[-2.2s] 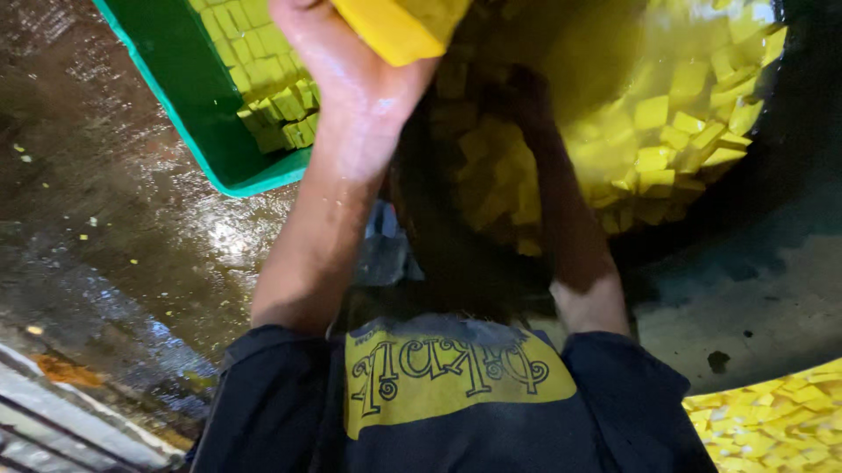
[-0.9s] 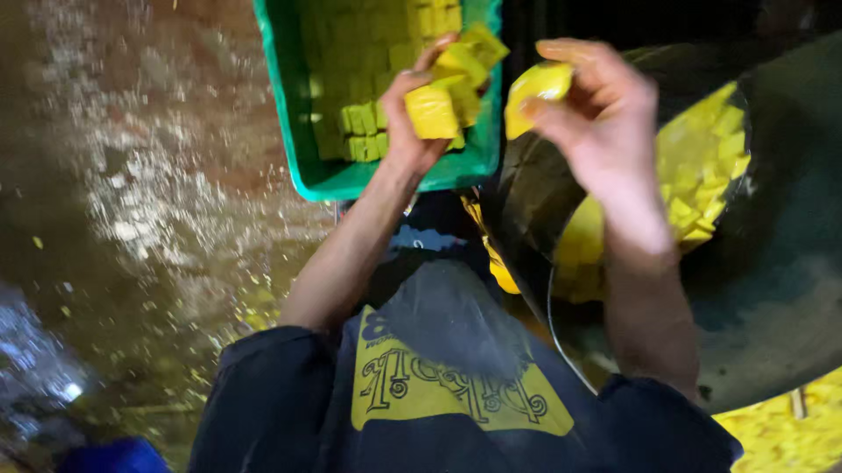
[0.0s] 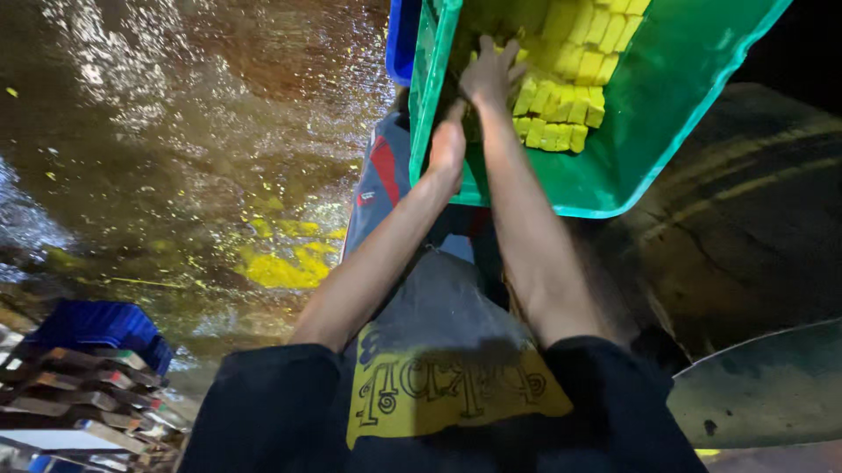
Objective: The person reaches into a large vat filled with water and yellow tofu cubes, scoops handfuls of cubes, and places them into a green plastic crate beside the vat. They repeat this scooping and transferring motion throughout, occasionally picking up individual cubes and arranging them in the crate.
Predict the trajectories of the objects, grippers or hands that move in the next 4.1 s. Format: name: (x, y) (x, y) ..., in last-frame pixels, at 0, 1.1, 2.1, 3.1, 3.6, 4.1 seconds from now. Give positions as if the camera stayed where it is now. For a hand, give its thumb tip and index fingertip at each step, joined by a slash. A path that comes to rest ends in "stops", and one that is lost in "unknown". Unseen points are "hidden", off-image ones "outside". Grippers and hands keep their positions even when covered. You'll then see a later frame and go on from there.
stack of yellow tofu cubes: hidden hidden (707, 219) (703, 183) (714, 179) (737, 169)
left hand: (463, 95)/(458, 79) (642, 217)/(648, 212) (716, 236)/(734, 223) (713, 192)/(724, 166) unknown
right hand: (463, 43)/(496, 5) (569, 224)/(583, 213) (692, 213)/(705, 204) (666, 204)/(707, 207) (584, 204)/(605, 193) (695, 288)/(703, 260)

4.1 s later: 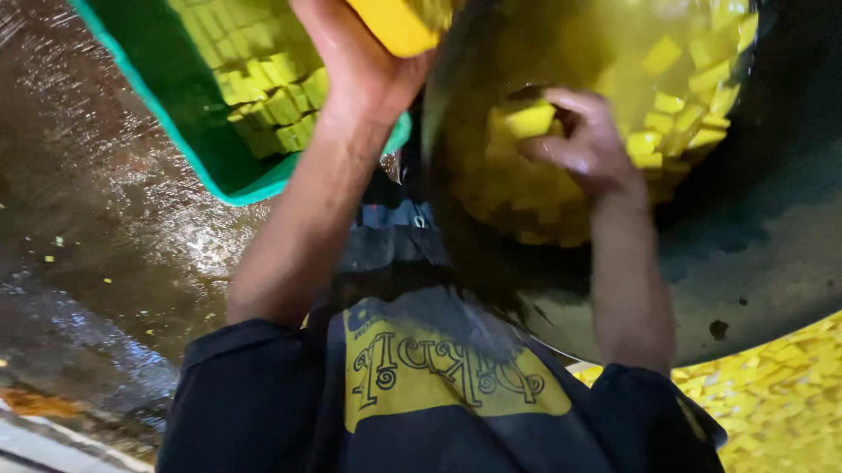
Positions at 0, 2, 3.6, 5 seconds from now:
left hand: outside (588, 200)/(607, 182) (591, 35)/(592, 44) unknown
right hand: (524, 154)/(519, 124) (555, 202)/(563, 186) (615, 96)/(622, 90) (517, 125)/(523, 106)

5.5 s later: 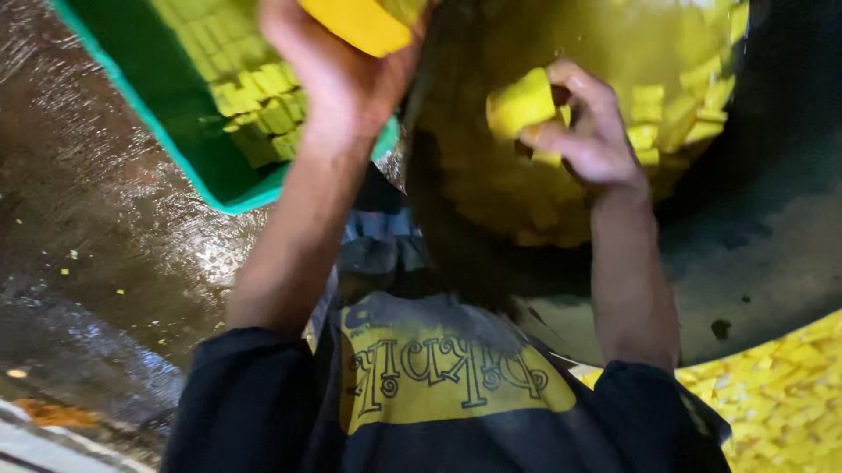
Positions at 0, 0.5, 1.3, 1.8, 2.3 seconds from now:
stack of yellow tofu cubes: (364, 21) (302, 76) (286, 99) hidden hidden
left hand: outside (293, 43)/outside (295, 117)/(281, 98) (330, 38)/(307, 9) (515, 142)/(511, 138)
right hand: (531, 137)/(536, 106) (280, 97)/(273, 19) (246, 72)/(270, 38) (302, 185)/(302, 129) (507, 164)/(524, 137)

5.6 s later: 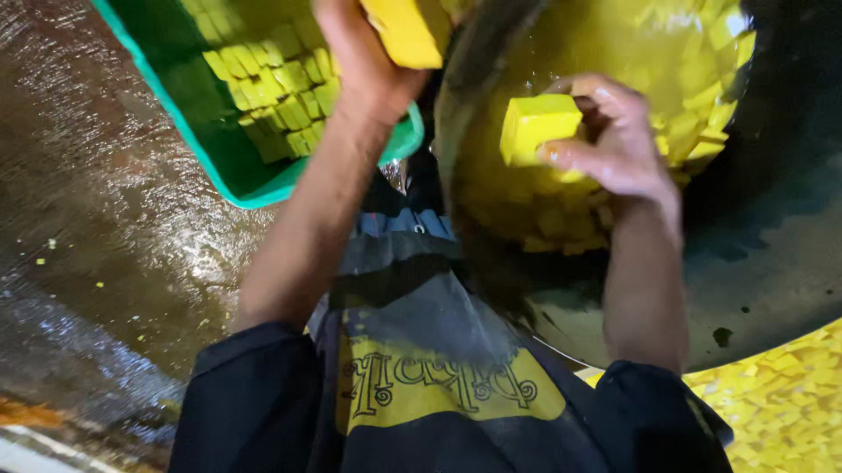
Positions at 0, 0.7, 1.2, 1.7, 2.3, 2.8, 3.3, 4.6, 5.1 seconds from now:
stack of yellow tofu cubes: (410, 29) (369, 108) (349, 79) hidden hidden hidden hidden hidden hidden
stack of yellow tofu cubes: hidden hidden hidden hidden hidden hidden (624, 128) (543, 31) (510, 22)
left hand: outside (349, 58)/(399, 65) (319, 61)/(315, 43) (396, 36)/outside (478, 201)/(501, 186) (551, 153)/(570, 138) (637, 141)/(657, 118) outside/(551, 5) unknown
right hand: (552, 154)/(554, 106) (339, 116)/(348, 63) (340, 61)/(368, 36) (464, 200)/(493, 151) (506, 193)/(514, 182) unknown

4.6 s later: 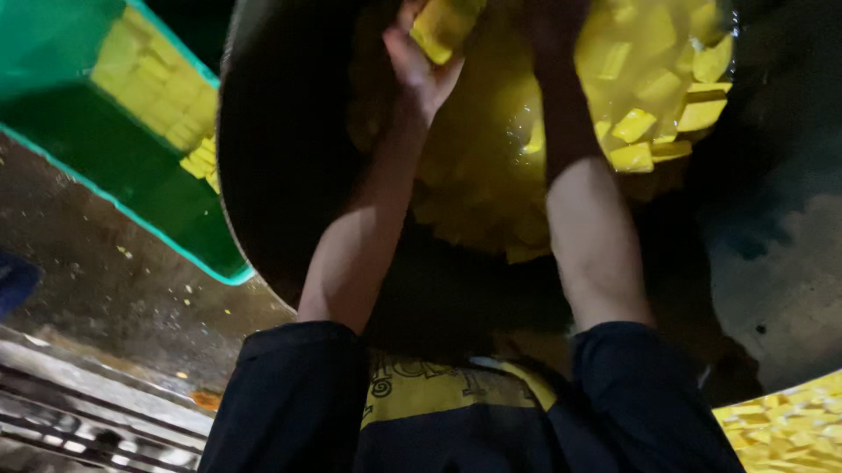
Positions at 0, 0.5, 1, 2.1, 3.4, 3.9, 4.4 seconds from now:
stack of yellow tofu cubes: (445, 24) (363, 59) (241, 111) (265, 101) hidden hidden hidden

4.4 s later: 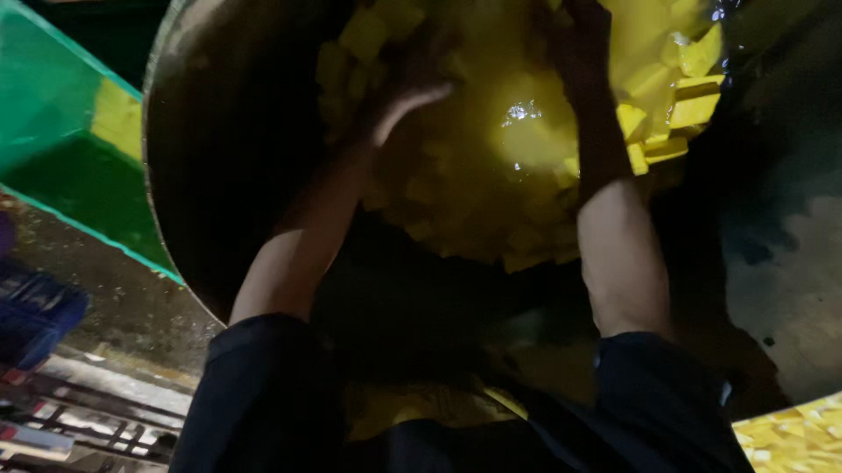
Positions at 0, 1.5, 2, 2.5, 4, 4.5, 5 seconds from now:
stack of yellow tofu cubes: hidden hidden (213, 198) (213, 240) hidden hidden hidden
right hand: outside (388, 168)/(396, 140) (354, 226)/(344, 175) (173, 280)/(130, 236) (460, 250)/(481, 216) (448, 195)/(464, 178) unknown

